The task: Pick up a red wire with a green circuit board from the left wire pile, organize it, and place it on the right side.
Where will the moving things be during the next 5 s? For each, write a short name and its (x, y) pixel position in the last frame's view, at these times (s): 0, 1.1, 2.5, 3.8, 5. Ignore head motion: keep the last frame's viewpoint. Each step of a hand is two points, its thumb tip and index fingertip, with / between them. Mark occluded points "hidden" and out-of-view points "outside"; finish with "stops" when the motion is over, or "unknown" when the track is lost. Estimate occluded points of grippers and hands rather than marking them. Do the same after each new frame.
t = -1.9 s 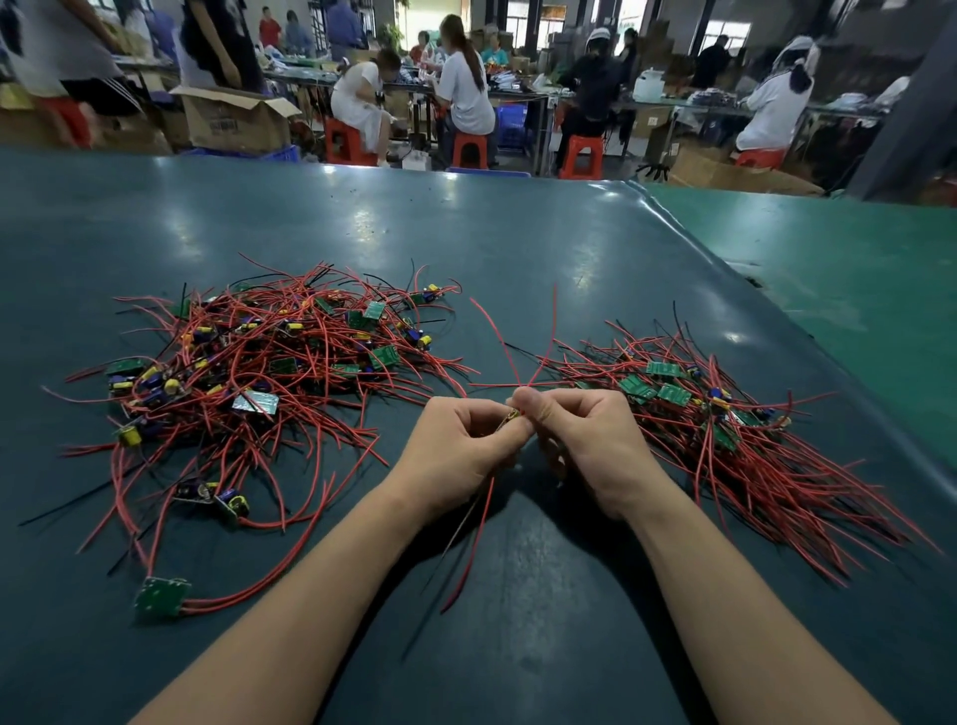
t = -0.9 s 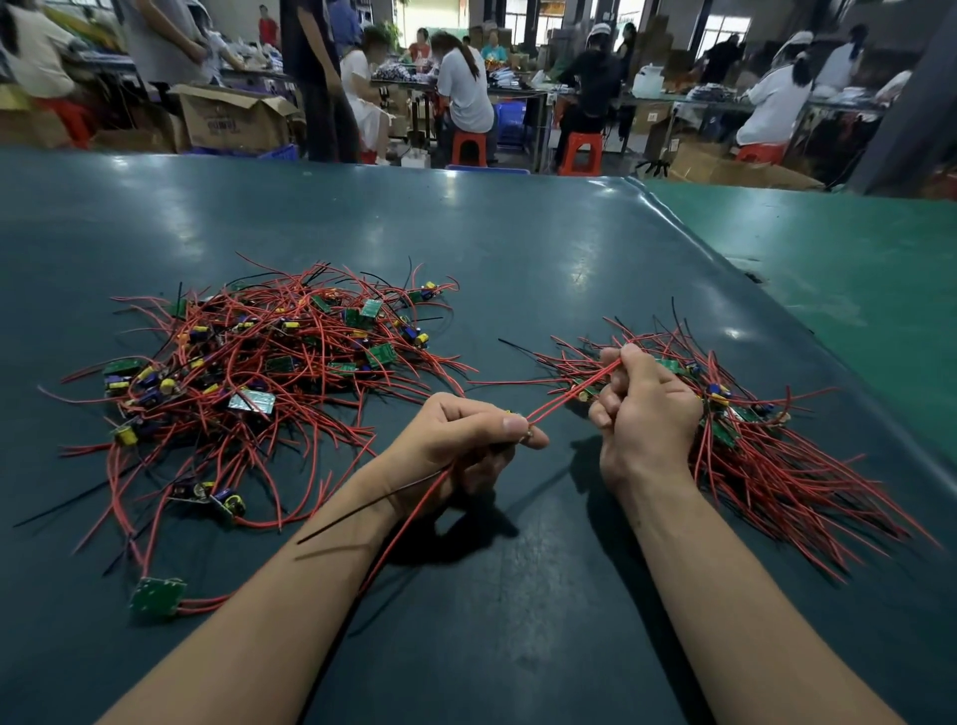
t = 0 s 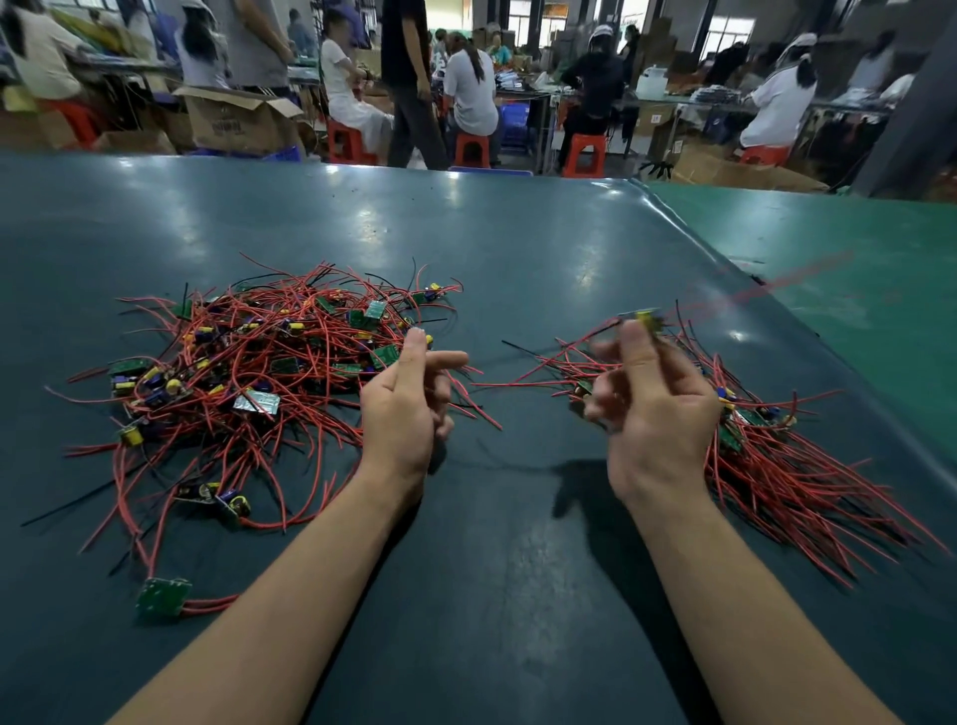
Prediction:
green circuit board with red wires: (643, 320) (671, 397) stops
green circuit board with red wires: hidden (366, 353) (506, 410) (517, 383) (483, 372)
left hand: (422, 331)/(474, 361) (366, 350)/(361, 335) (503, 390)/(512, 407) (511, 385)/(513, 377) (483, 376)/(488, 381)
right hand: (614, 330)/(606, 344) (555, 365)/(541, 376) (501, 403)/(494, 399) (531, 374)/(521, 364) (714, 344)/(686, 347)

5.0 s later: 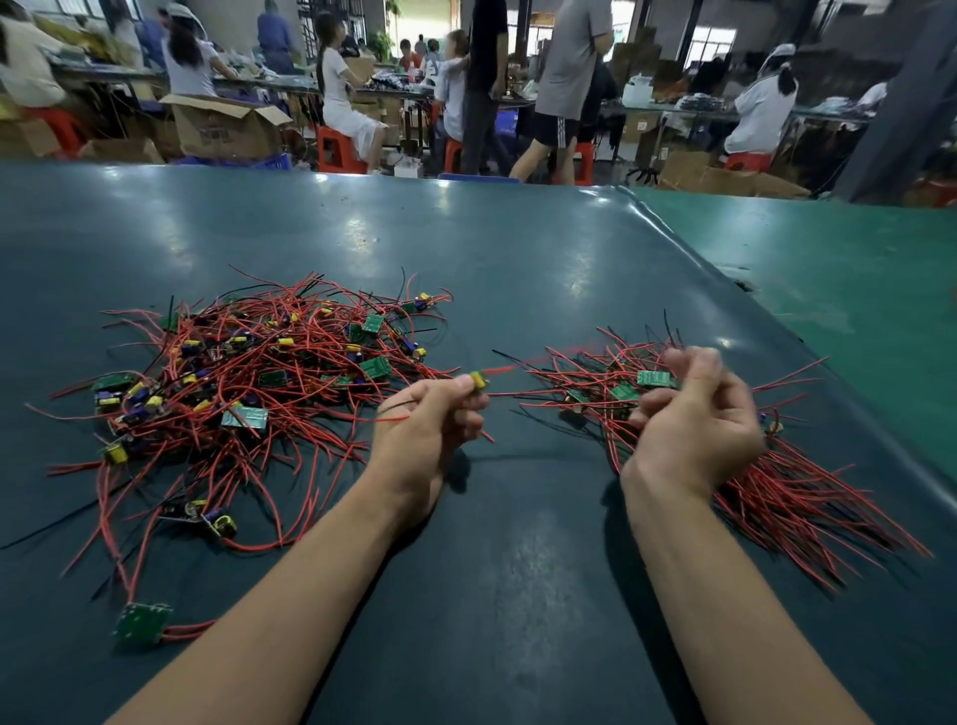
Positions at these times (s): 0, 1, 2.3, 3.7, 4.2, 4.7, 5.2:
green circuit board with red wires: (474, 383) (513, 386) (450, 348) (666, 405) stops
green circuit board with red wires: (374, 366) (374, 366) (374, 366) (374, 366) (374, 366) (374, 366) (394, 367)
left hand: (474, 387)/(478, 392) (503, 402)/(505, 372) (449, 376)/(446, 371) (356, 347)/(349, 346) (357, 382)/(349, 372) (390, 390)/(377, 371) (386, 362)/(369, 356)
right hand: (700, 352)/(673, 356) (523, 380)/(499, 389) (660, 346)/(631, 352) (552, 370)/(525, 402) (515, 390)/(502, 421) stops

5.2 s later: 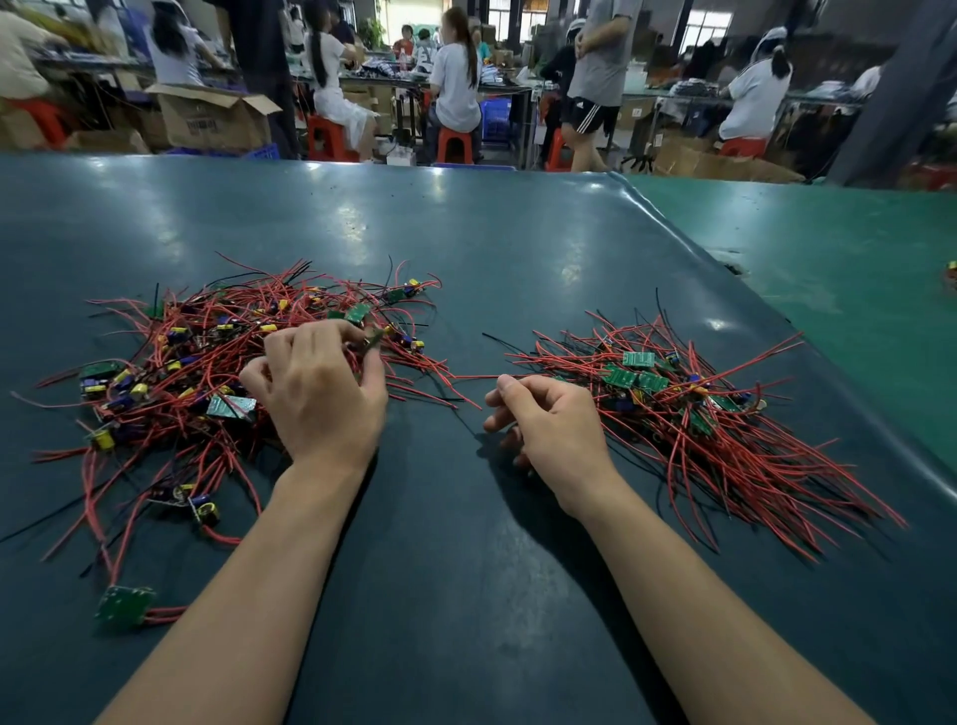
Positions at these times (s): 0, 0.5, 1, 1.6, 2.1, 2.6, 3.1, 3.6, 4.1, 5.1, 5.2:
green circuit board with red wires: (369, 339) (481, 350) (493, 377) (464, 354) (420, 355) (474, 387) (494, 408) (485, 442) (485, 377) (647, 383) (647, 383)
left hand: (373, 346)/(356, 340) (457, 354)/(488, 333) (502, 388)/(477, 356) (460, 355)/(463, 363) (419, 341)/(418, 344) (475, 383)/(487, 388) (499, 394)/(491, 412) (500, 442)/(471, 440) (475, 371)/(494, 391) (358, 373)/(338, 343) (359, 373)/(342, 353)
right hand: (501, 377)/(488, 406) (515, 349)/(480, 370) (514, 354)/(512, 358) (560, 335)/(546, 344) (642, 332)/(581, 348) (495, 378)/(475, 378) (505, 365)/(495, 381) (584, 333)/(572, 345) (483, 379)/(482, 415) (537, 366)/(520, 380) (533, 367)/(516, 382)

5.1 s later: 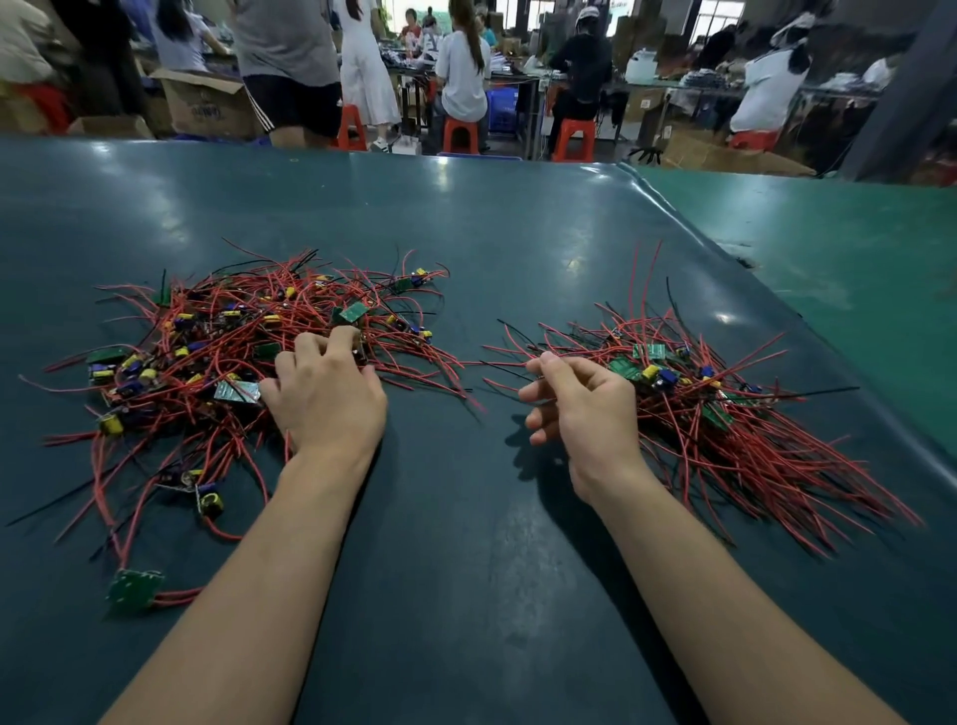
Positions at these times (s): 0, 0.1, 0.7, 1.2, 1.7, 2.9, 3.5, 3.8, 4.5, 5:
green circuit board with red wires: hidden (356, 352) (333, 307) (420, 277) (506, 360) (474, 407) (480, 411) (477, 415) (487, 415) (464, 337)
left hand: (366, 362)/(346, 331) (367, 362)/(350, 341) (356, 305)/(317, 310) (406, 316)/(408, 281) (489, 355)/(474, 341) (496, 371)/(508, 392) (499, 398)/(496, 405) (497, 412)/(485, 409) (509, 398)/(518, 415) (456, 346)/(471, 317)
right hand: (547, 357)/(530, 371) (543, 358)/(526, 373) (532, 357)/(517, 378) (513, 350)/(499, 366) (517, 349)/(503, 349) (507, 362)/(495, 365) (542, 335)/(523, 354) (580, 323)/(558, 344) (575, 327)/(557, 342) (493, 373)/(486, 352)

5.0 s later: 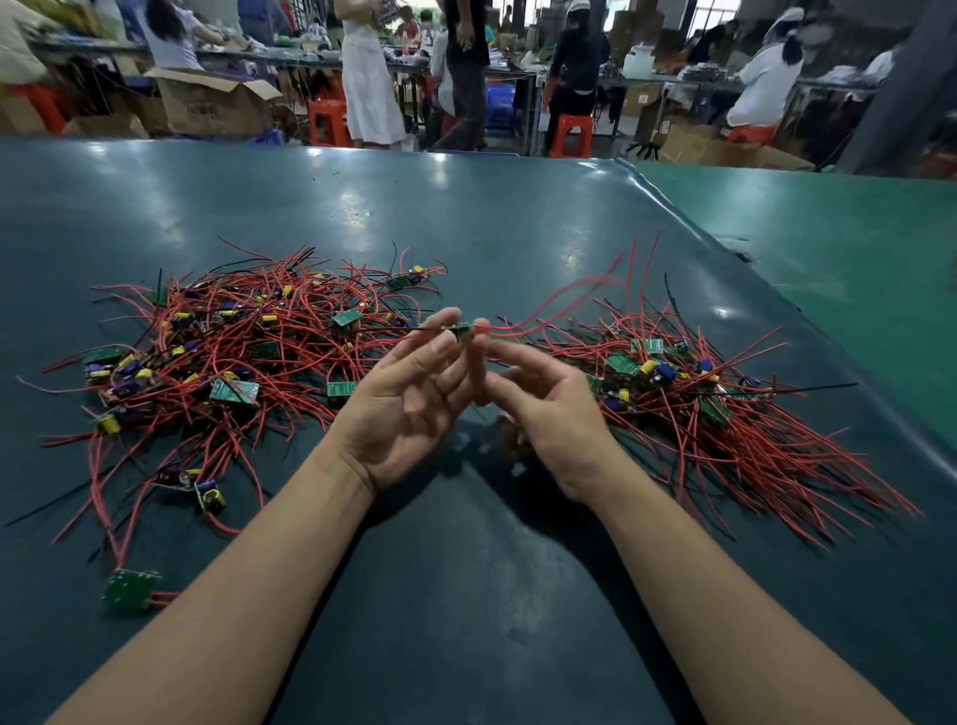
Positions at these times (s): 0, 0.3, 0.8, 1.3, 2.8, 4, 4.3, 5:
green circuit board with red wires: (461, 333) (487, 348) (497, 366) (495, 375) (492, 362) (619, 323) (655, 376) (655, 376)
left hand: (453, 342)/(468, 313) (490, 370)/(482, 334) (507, 383)/(495, 362) (508, 393)/(495, 379) (502, 386)/(490, 358) (464, 323)/(483, 364) (393, 335)/(384, 332) (352, 353)/(342, 350)
right hand: (491, 369)/(483, 348) (503, 343)/(493, 370) (546, 330)/(529, 344) (605, 320)/(582, 330) (541, 335)/(522, 345) (581, 314)/(582, 347) (590, 321)/(575, 351) (551, 328)/(532, 368)

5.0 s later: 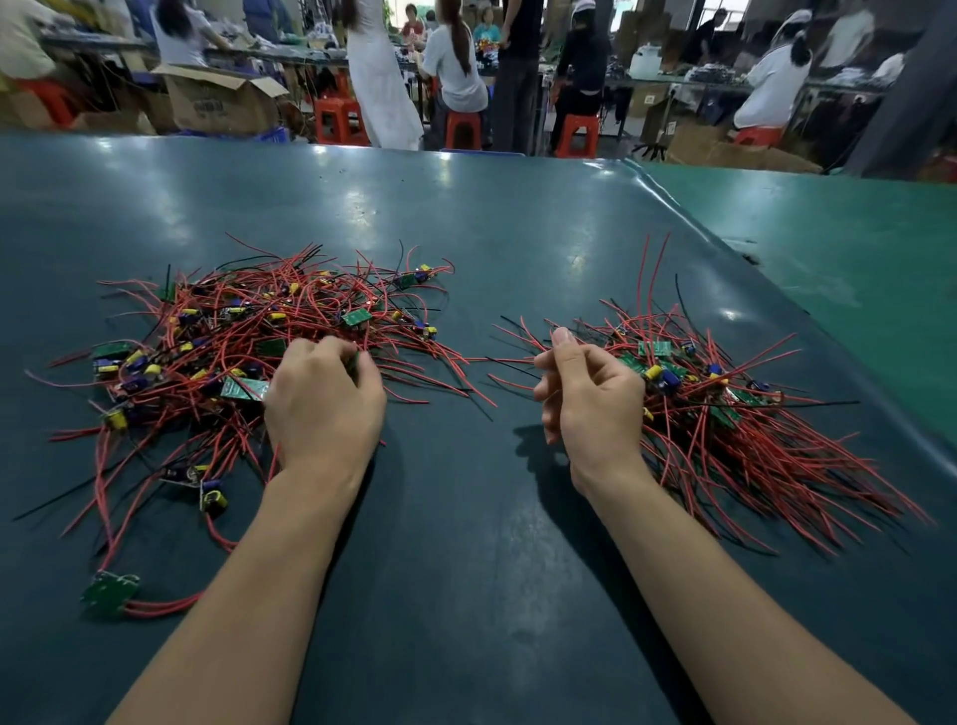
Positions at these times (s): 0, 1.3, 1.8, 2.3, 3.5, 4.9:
green circuit board with red wires: (351, 360) (487, 368) (498, 365) (315, 310) stops
green circuit board with red wires: (356, 317) (356, 317) (356, 317) (356, 317) (517, 389) (473, 341)
left hand: (359, 351)/(349, 348) (485, 364)/(481, 354) (496, 361)/(488, 351) (352, 312)/(346, 320) (503, 396)/(508, 358) (463, 345)/(463, 339)
right hand: (559, 328)/(539, 368) (521, 355)/(524, 353) (520, 353)/(517, 346) (506, 363)/(505, 369) (515, 359)/(504, 355) (507, 374)/(506, 358)

